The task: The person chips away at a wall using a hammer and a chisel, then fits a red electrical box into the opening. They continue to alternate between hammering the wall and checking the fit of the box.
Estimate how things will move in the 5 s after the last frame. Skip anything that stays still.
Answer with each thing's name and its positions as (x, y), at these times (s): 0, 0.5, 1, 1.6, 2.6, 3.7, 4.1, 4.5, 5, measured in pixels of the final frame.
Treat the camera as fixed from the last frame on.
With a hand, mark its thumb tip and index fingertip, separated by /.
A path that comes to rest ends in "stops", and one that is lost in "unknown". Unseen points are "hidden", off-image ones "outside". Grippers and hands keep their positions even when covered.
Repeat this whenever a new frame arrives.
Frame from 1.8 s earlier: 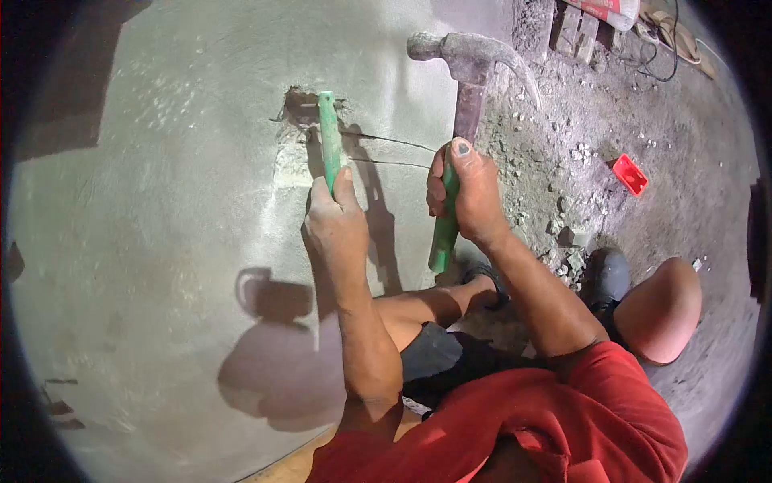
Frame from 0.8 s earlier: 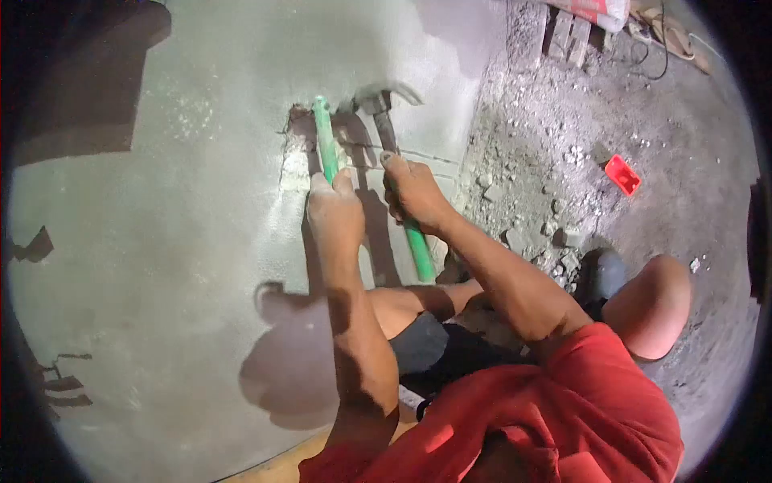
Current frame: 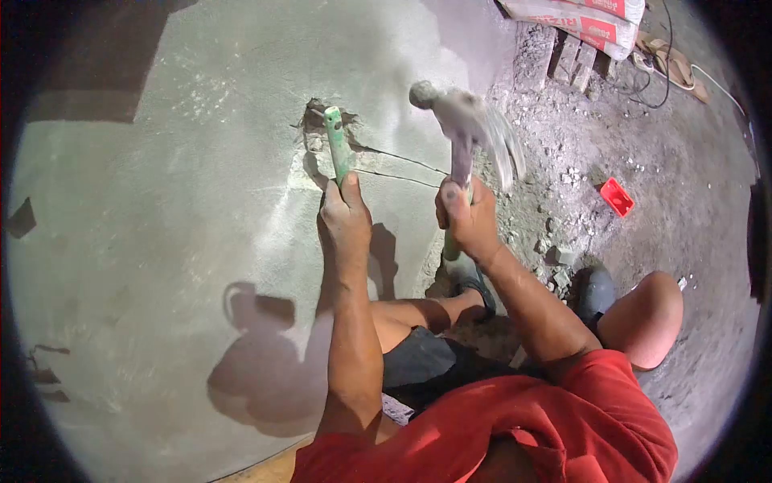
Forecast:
claw hammer with green grip: (461, 163) (439, 179) (474, 165) (442, 171) (471, 170) (438, 161) (446, 170) (500, 179) (530, 236)
green-handled chisel: (340, 163) (345, 159) (363, 177) (340, 167) (334, 164) (340, 161) (336, 164) (443, 244) (454, 238)
red electrical box: (616, 197) (616, 197) (616, 197) (616, 197) (616, 197) (616, 197) (616, 197) (616, 197) (602, 189)
left hand: (349, 170)/(349, 191) (354, 168)/(354, 181) (377, 190)/(376, 205) (353, 176)/(343, 187) (344, 179)/(349, 193) (350, 174)/(347, 187) (344, 173)/(352, 190) (440, 237)/(450, 258) (451, 254)/(438, 249)
right hand: (441, 183)/(440, 195) (401, 184)/(402, 170) (467, 162)/(467, 188) (415, 190)/(410, 203) (411, 203)/(408, 205) (423, 185)/(423, 201) (399, 198)/(406, 199) (488, 175)/(497, 183) (598, 192)/(606, 185)

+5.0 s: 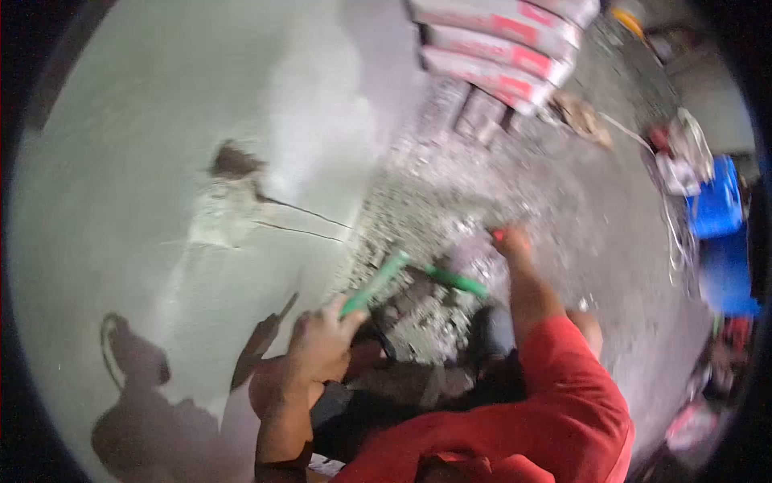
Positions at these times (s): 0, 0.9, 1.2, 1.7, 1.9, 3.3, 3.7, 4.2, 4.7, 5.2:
green-handled chisel: (362, 296) (317, 327) (313, 334) (317, 335) (317, 337) (333, 341) (341, 340) (338, 343) (343, 339) (349, 343)
red electrical box: (499, 235) (146, 279) (160, 260) (161, 263) (163, 261) (178, 247) (178, 243) (184, 237) stops
left hand: (361, 313)/(344, 307) (334, 323)/(323, 325) (335, 329)/(324, 329) (337, 331)/(328, 328) (337, 333)/(329, 330) (346, 338)/(342, 336) (353, 339)/(354, 335) (352, 345)/(353, 341) (358, 336)/(357, 334) (375, 347)/(361, 337)
right hand: (493, 237)/(501, 230) (203, 195)/(227, 205) (208, 184)/(227, 198) (211, 194)/(215, 205) (212, 190)/(215, 204) (212, 187)/(214, 196) (209, 190)/(221, 202) (214, 191)/(219, 196) (210, 186)/(218, 192) (206, 191)/(223, 197)

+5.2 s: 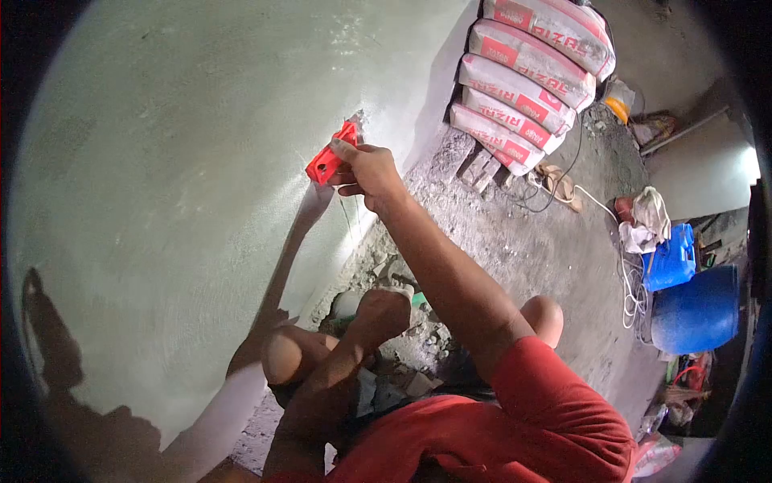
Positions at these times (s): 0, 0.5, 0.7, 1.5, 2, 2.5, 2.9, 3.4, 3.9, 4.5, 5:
claw hammer with green grip: (409, 302) (409, 302) (409, 302) (409, 302) (454, 256) (485, 251) (507, 223) (510, 214) (442, 209) (437, 209) (505, 216)
green-handled chisel: (386, 310) (385, 312) (386, 312) (345, 215) (376, 242) (358, 235) (368, 229) (377, 221) (379, 216) (379, 213) (369, 230)
red electrical box: (332, 153) (334, 153) (338, 156) (449, 271) (465, 284) stops
left hand: (412, 313)/(396, 307) (411, 309)/(402, 307) (406, 305)/(396, 307) (352, 221)/(344, 234) (383, 245)/(380, 259) (369, 226)/(365, 241) (381, 214)/(376, 231) (388, 203)/(387, 215) (392, 196)/(388, 206) (388, 194)/(388, 207) (383, 210)/(380, 222)
right hand: (336, 138)/(334, 151) (338, 139)/(334, 147) (357, 143)/(351, 153) (437, 295)/(444, 280) (435, 303)/(448, 284) (429, 280)/(431, 289) (445, 235)/(445, 219) (457, 208)/(447, 212) (408, 203)/(408, 212) (411, 198)/(408, 212) (458, 197)/(450, 210)

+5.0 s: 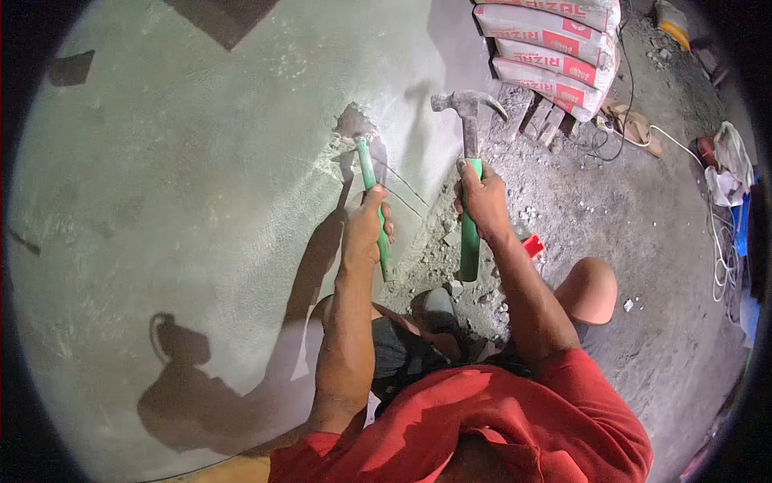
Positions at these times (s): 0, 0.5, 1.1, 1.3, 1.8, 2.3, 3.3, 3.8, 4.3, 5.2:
claw hammer with green grip: (472, 173) (435, 183) (453, 185) (458, 178) (402, 181) (477, 176) (465, 171) (459, 172) (448, 181) (431, 175)
green-handled chisel: (375, 205) (378, 203) (390, 218) (370, 210) (361, 208) (382, 187) (367, 179) (363, 185) (358, 179) (350, 179)
left hand: (383, 186)/(388, 197) (384, 184)/(388, 194) (397, 210)/(403, 225) (372, 192)/(384, 203) (355, 193)/(373, 205) (391, 182)/(398, 199) (371, 179)/(366, 189) (362, 191)/(356, 204) (364, 182)/(359, 189) (354, 183)/(353, 191)
right hand: (460, 159)/(459, 173) (423, 171)/(427, 186) (441, 175)/(445, 187) (443, 172)/(447, 180) (402, 177)/(415, 173) (460, 170)/(465, 177) (439, 172)/(445, 177) (435, 178)/(442, 184) (424, 178)/(430, 184) (412, 176)/(426, 176)

